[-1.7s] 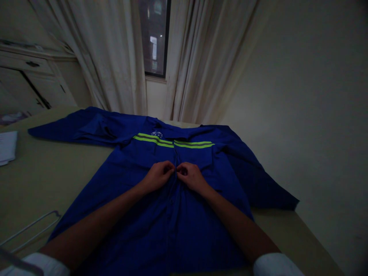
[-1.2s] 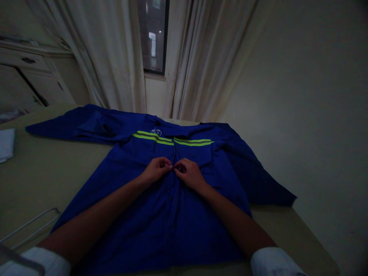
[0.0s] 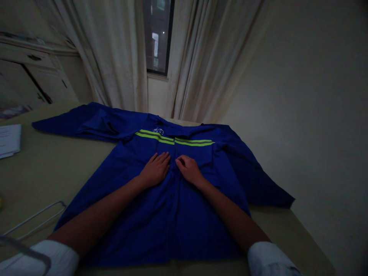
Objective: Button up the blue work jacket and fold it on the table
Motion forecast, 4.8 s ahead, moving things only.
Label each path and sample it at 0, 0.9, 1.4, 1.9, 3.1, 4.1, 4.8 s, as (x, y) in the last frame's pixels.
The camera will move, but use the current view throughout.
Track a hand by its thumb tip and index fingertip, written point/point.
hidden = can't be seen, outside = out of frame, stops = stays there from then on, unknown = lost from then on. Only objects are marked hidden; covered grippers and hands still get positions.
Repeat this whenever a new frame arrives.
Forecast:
left hand: (168, 165)/(172, 158) (175, 156)/(178, 152) (173, 152)/(175, 153) (173, 152)/(175, 154) (173, 150)/(175, 151) (173, 151)/(174, 150) (174, 147)/(174, 148)
right hand: (174, 161)/(175, 162) (179, 153)/(179, 154) (178, 152)/(177, 152) (178, 152)/(177, 151) (176, 152)/(176, 151) stops

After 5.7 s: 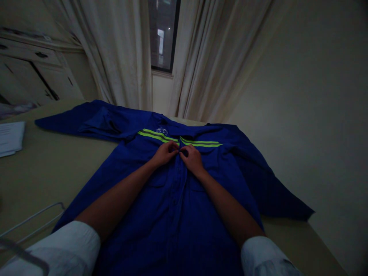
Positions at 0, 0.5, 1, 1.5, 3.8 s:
left hand: (178, 152)/(178, 149) (177, 153)/(178, 148) (178, 154)/(176, 148) (181, 153)/(177, 149) (196, 227)/(201, 195)
right hand: (181, 152)/(180, 151) (181, 153)/(181, 152) (181, 154)/(180, 152) (182, 154)/(181, 153) (255, 136)/(256, 133)

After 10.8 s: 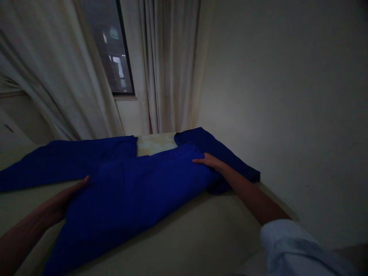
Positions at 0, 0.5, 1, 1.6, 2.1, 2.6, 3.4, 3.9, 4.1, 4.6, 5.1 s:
blue work jacket with neon stripes: (144, 192) (184, 176) (207, 153) (202, 155) stops
blue work jacket with neon stripes: (72, 159) (72, 159) (72, 159) (104, 170) (140, 181) (148, 208) (147, 195) (142, 200) (147, 202) (143, 205) (143, 202)
left hand: (97, 173)/(98, 186) (139, 188)/(138, 179) (169, 185)/(167, 175) (162, 162)/(163, 152) (94, 165)/(97, 165) (114, 177)/(106, 177) (124, 132)/(125, 130) (119, 160)/(119, 160) (146, 181)/(144, 178) (176, 181)/(172, 168) (156, 270)/(167, 234)

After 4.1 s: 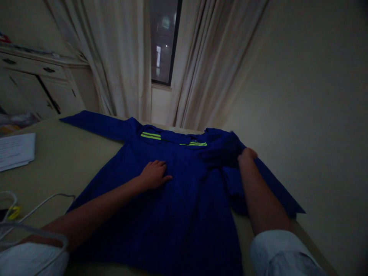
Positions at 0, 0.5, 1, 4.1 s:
left hand: (169, 174)/(166, 170) (201, 186)/(196, 170) (168, 266)/(185, 237) outside
right hand: (234, 138)/(229, 136) (219, 153)/(220, 145) unknown

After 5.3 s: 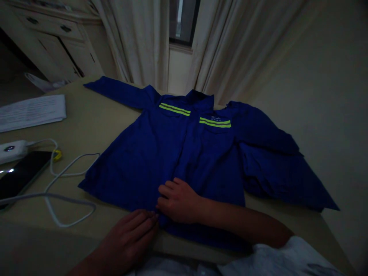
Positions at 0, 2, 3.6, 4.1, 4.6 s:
blue work jacket with neon stripes: (181, 165) (193, 148) (193, 148) (184, 153) (180, 156)
left hand: (149, 232)/(159, 228) (137, 96)/(134, 86) unknown
right hand: (157, 206)/(163, 203) (178, 152)/(180, 138) (179, 152)/(179, 142) (179, 152)/(179, 142) (211, 129)/(213, 125)

